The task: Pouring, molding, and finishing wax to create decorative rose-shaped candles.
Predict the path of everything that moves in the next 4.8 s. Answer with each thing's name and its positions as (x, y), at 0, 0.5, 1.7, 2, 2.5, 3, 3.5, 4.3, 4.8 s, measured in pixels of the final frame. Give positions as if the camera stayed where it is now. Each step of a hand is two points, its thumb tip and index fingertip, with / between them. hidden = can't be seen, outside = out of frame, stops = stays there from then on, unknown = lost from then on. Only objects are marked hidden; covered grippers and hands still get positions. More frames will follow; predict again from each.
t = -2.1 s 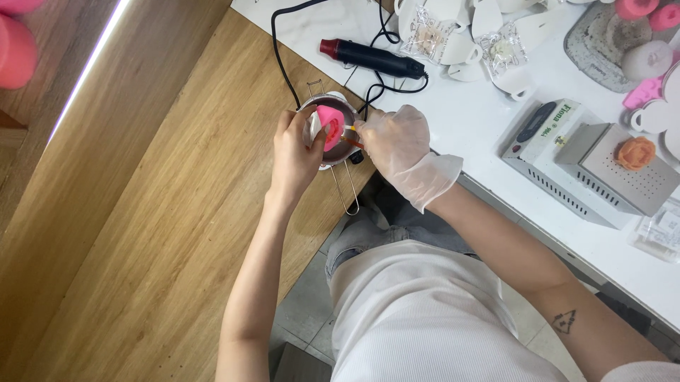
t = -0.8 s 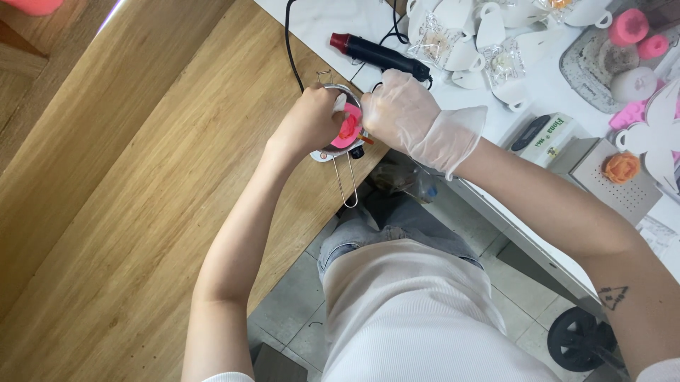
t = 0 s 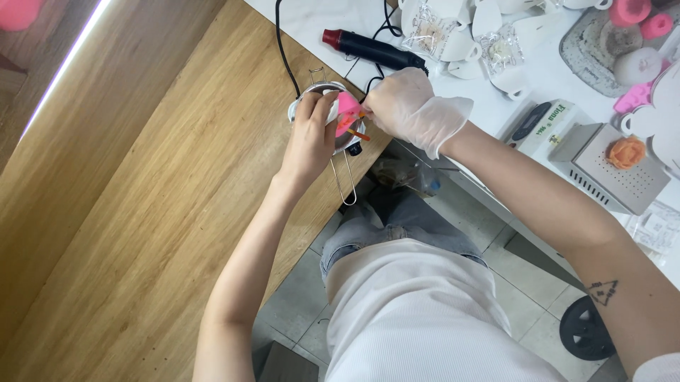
pink silicone rose mold: (347, 112) (342, 112) (333, 104) (334, 105) (336, 103) (331, 109) (322, 102) (326, 96) (327, 101)
small yellow-handled spatula: (361, 115) (357, 118) (357, 114) (355, 111) (360, 108) (353, 117) (343, 115) (356, 113) (351, 126)
crumpled white tissue: (333, 111) (326, 113) (320, 114) (318, 115) (319, 114) (314, 124) (304, 122) (311, 117) (312, 120)
left hand: (332, 122)/(336, 93) (328, 123)/(330, 95) (326, 121)/(313, 89) (326, 120)/(312, 90) (327, 120)/(314, 89) (322, 127)/(310, 98) (318, 116)/(301, 95) (316, 126)/(309, 89) (312, 129)/(310, 94)
right hand: (376, 116)/(374, 113) (367, 121)/(368, 120) (365, 115)/(372, 125) (363, 114)/(363, 115) (367, 113)/(367, 115) (363, 119)/(359, 119) (354, 126)/(352, 118) (374, 130)/(360, 111) (369, 133)/(358, 123)

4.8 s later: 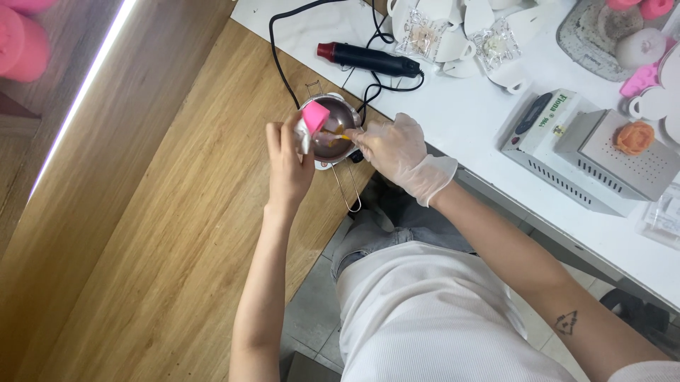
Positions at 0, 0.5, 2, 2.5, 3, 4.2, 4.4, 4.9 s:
crumpled white tissue: (303, 136) (287, 141) (302, 140) (304, 139) (304, 138) (282, 136) stops
left hand: (305, 145)/(298, 112) (302, 137)/(290, 119) (309, 147)/(305, 117) (310, 145)/(305, 115) (311, 143)/(306, 114) (299, 130)/(289, 112) stops

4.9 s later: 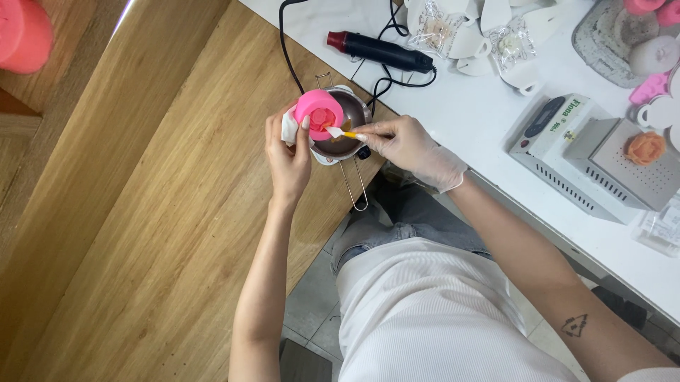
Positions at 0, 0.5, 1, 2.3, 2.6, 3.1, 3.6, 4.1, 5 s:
pink silicone rose mold: (320, 114) (320, 120) (327, 113) (322, 113) (325, 117) (334, 120) stops
crumpled white tissue: (289, 127) (296, 131) (313, 124) (298, 121) (297, 124) (303, 123) (302, 126) (306, 131) (301, 140)
left hand: (306, 120)/(299, 102) (312, 124)/(299, 109) (317, 131)/(311, 101) (313, 125)/(307, 100) (317, 123)/(309, 103) (325, 124)/(318, 105) (324, 126)/(318, 105) (327, 130)/(320, 107) (322, 135)/(312, 112)
right hand: (363, 142)/(356, 133) (363, 148)/(359, 136) (365, 130)/(360, 124) (359, 128)/(360, 128) (361, 131)/(362, 130) (368, 133)/(367, 132) (361, 138)/(368, 140) (359, 136)/(375, 145) (368, 143)/(373, 144)

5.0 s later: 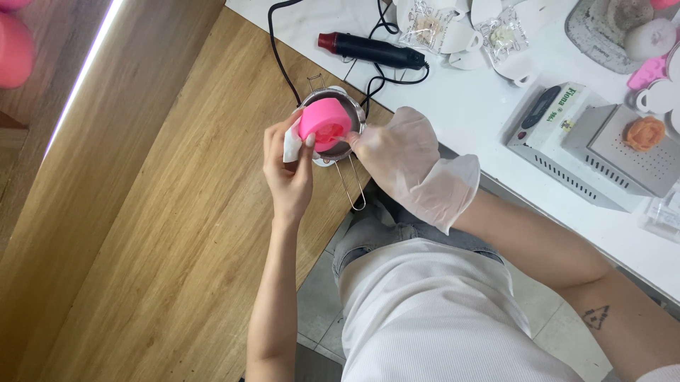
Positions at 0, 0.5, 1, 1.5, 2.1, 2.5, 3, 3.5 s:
pink silicone rose mold: (325, 123) (322, 128) (321, 126) (331, 143) (330, 155) (336, 146) (351, 139) (357, 141)
small yellow-handled spatula: (345, 139) (346, 146) (350, 146) (355, 152) (354, 148) (369, 143) (381, 143) (388, 140)
crumpled white tissue: (291, 143) (289, 146) (290, 150) (303, 164) (308, 172) (319, 169) (336, 162) (342, 162)
left hand: (312, 137)/(301, 114) (308, 137)/(299, 118) (309, 137)/(296, 119) (322, 157)/(315, 140) (334, 156)/(322, 158) (341, 146)/(320, 134) (351, 136)/(325, 134) (364, 133)/(341, 130)
right hand: (359, 143)/(365, 144) (361, 148)/(356, 144) (359, 151)/(358, 145) (363, 154)/(369, 154) (365, 151)/(372, 155) (382, 152)/(378, 143) (394, 153)/(390, 144) (403, 149)/(398, 141)

